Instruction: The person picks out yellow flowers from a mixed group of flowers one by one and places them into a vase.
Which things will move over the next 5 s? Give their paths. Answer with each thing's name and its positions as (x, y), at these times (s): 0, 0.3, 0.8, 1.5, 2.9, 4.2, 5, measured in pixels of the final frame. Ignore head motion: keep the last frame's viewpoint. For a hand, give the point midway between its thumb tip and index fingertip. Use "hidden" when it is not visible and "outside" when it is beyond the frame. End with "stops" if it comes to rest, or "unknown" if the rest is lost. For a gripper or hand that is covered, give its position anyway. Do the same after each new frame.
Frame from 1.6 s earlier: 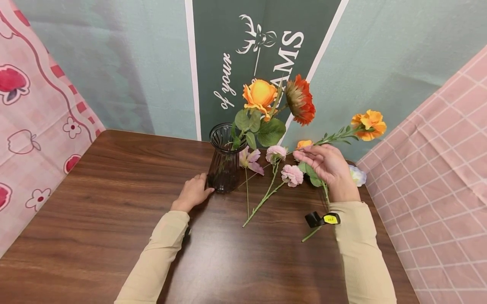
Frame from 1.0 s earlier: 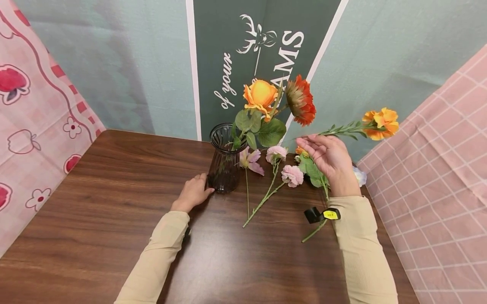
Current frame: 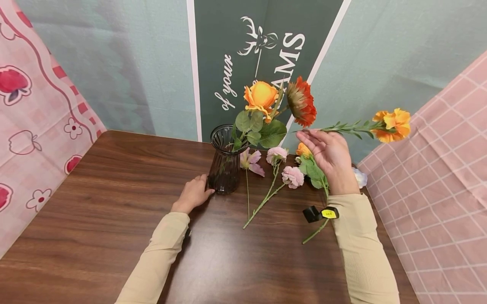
orange-yellow marigold stem: (391, 126) (398, 120) (396, 111) (373, 102) (362, 117) (348, 122) (338, 120)
right hand: (318, 130) (317, 129) (305, 131) (283, 136) (276, 139) (272, 145) (270, 144)

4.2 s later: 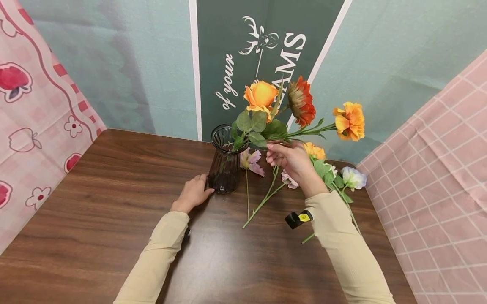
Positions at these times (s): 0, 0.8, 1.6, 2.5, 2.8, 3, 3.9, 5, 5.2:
orange-yellow marigold stem: (348, 122) (338, 120) (322, 120) stops
right hand: (273, 144) (270, 143) (259, 147) (268, 147) (276, 151) (282, 158) (320, 187) (340, 212) (340, 213)

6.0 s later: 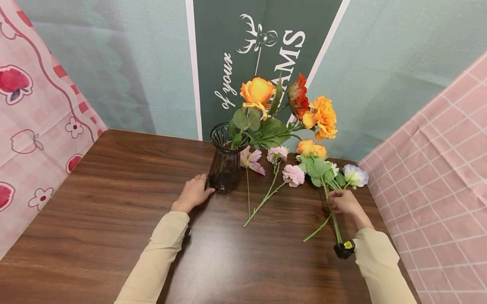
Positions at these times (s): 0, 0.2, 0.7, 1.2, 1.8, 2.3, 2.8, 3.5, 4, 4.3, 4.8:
large yellow rose stem: (306, 148) (306, 148) (306, 148) (306, 148) (307, 147) (311, 146) (314, 144) (316, 145) (320, 147) (322, 147) (336, 151)
right hand: (335, 200) (335, 198) (332, 196) (330, 197) (325, 197) (322, 198) (320, 196) (312, 198) (309, 199) stops

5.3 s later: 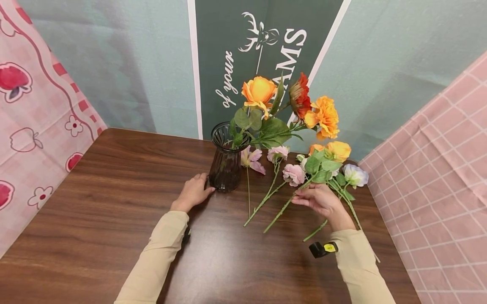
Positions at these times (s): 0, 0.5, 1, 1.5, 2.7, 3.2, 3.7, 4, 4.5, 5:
large yellow rose stem: (339, 151) (345, 153) (352, 156) (362, 158) (367, 142) (364, 134) (365, 137) (368, 139) (379, 134) (388, 123)
right hand: (304, 193) (303, 191) (305, 188) (311, 180) (309, 160) (306, 147) (306, 141) (305, 141) (305, 136) (299, 131)

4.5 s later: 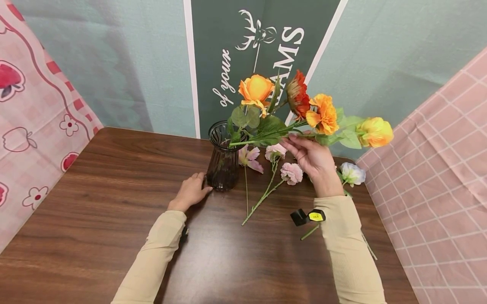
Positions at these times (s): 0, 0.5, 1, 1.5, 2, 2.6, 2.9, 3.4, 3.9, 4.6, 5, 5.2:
large yellow rose stem: (376, 133) (385, 122) (389, 108) (381, 102) (368, 97) (350, 92) (345, 93) (346, 111) (348, 120) (342, 120) (328, 119) (325, 119)
right hand: (303, 135) (297, 130) (290, 120) (282, 120) (274, 124) (261, 131) (259, 134) (256, 137) (264, 139) (266, 143) (256, 144) (254, 145)

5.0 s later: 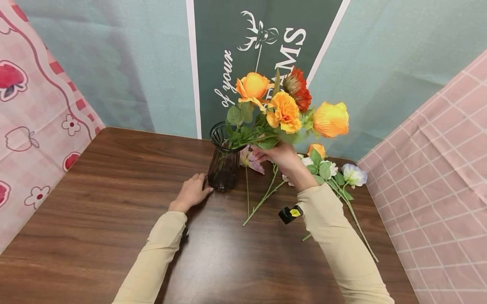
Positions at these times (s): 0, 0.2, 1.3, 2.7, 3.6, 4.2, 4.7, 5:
right hand: (258, 144) (256, 145) (261, 145) (315, 183) (340, 201) (337, 199) (334, 201) (331, 203)

